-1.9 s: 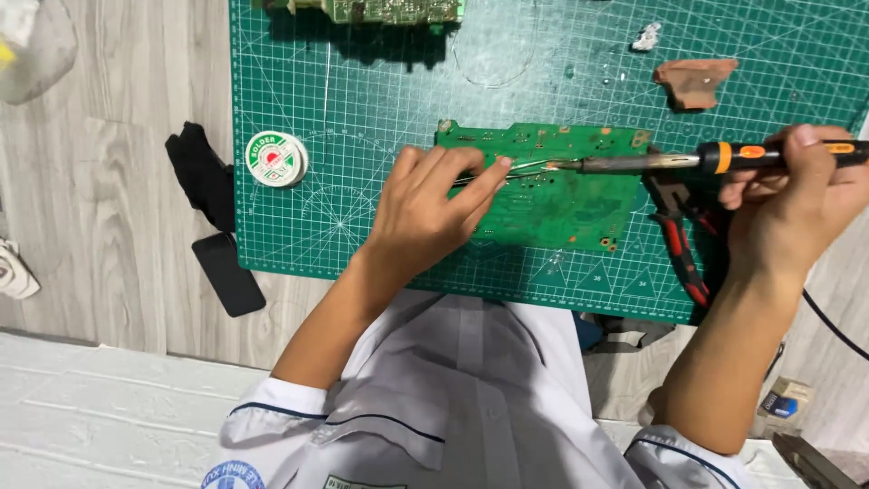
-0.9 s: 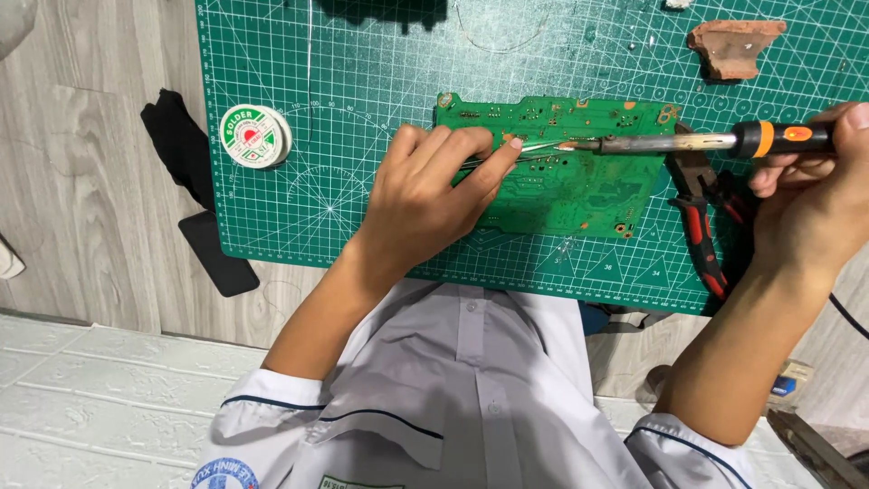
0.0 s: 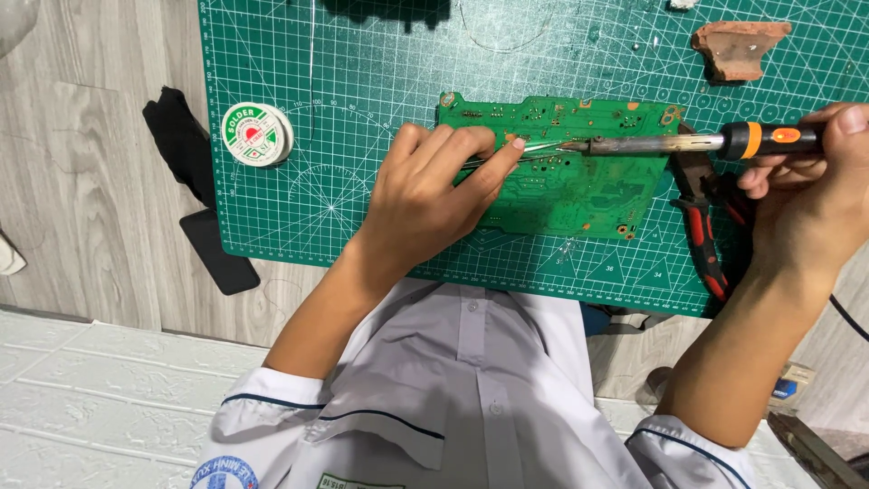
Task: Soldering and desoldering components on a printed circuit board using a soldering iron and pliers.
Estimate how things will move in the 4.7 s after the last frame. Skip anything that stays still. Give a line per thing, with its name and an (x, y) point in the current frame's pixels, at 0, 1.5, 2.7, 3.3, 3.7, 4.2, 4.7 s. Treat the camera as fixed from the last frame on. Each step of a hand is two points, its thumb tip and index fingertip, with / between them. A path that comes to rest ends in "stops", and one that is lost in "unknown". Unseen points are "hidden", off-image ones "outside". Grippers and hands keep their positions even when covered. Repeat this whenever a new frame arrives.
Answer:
black and orange soldering iron: (737, 140) (743, 144) (743, 147) (748, 147) (752, 149) (759, 149) (761, 149)
metal tweezers: (516, 152) (508, 186) (540, 184) (531, 185) stops
left hand: (501, 160)/(520, 140) (494, 198)/(503, 176) (519, 200)/(538, 176) (510, 202)/(529, 179) (509, 202)/(524, 180) stops
right hand: (861, 122)/(820, 123) (861, 131)/(822, 127) (844, 147)/(806, 130) (848, 151)/(797, 134) (845, 153)/(801, 138) (845, 163)/(798, 163) (847, 161)/(804, 152)

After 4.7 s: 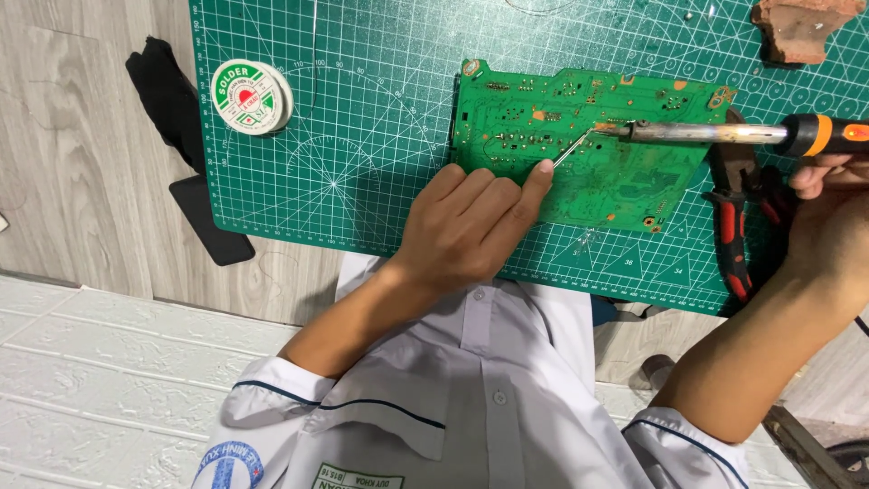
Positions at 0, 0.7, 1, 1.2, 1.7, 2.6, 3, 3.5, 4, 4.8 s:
metal tweezers: (551, 167) (567, 175) (576, 172) (571, 170) (570, 174) stops
left hand: (529, 186)/(549, 159) (541, 188)/(566, 169) (546, 190)/(574, 167) (546, 184)/(571, 163) (544, 192)/(568, 171) (541, 189)/(565, 168) (542, 190)/(565, 169) (539, 189)/(566, 167) (538, 191)/(565, 168) (544, 190)/(562, 174)

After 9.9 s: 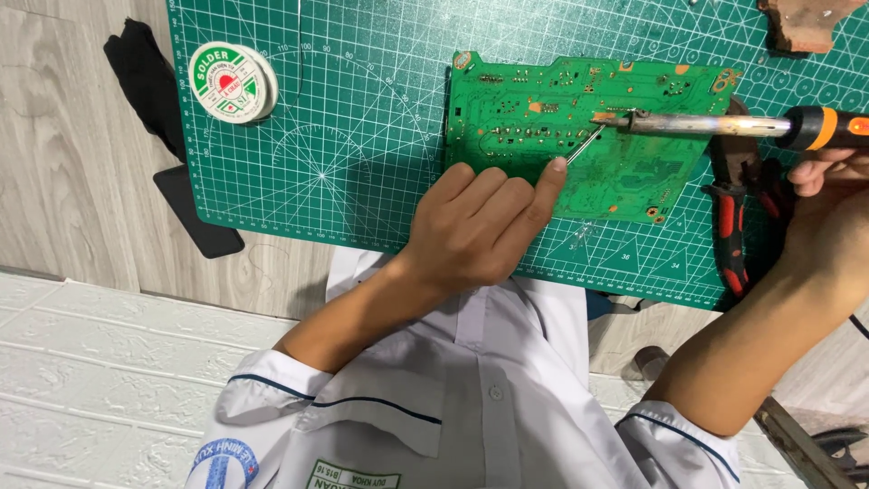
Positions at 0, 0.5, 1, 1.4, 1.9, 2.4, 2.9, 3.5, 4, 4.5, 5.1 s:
black and orange soldering iron: (801, 128) (805, 128) (806, 127) (811, 131) (812, 129) (817, 131) (822, 132) (826, 133) (829, 133) (825, 134) outside
right hand: outside/(843, 145) outside/(848, 143) outside/(842, 152) outside/(858, 142) outside/(842, 160) outside/(847, 161) outside/(850, 158) outside/(857, 155) outside/(854, 159) outside/(856, 160) outside

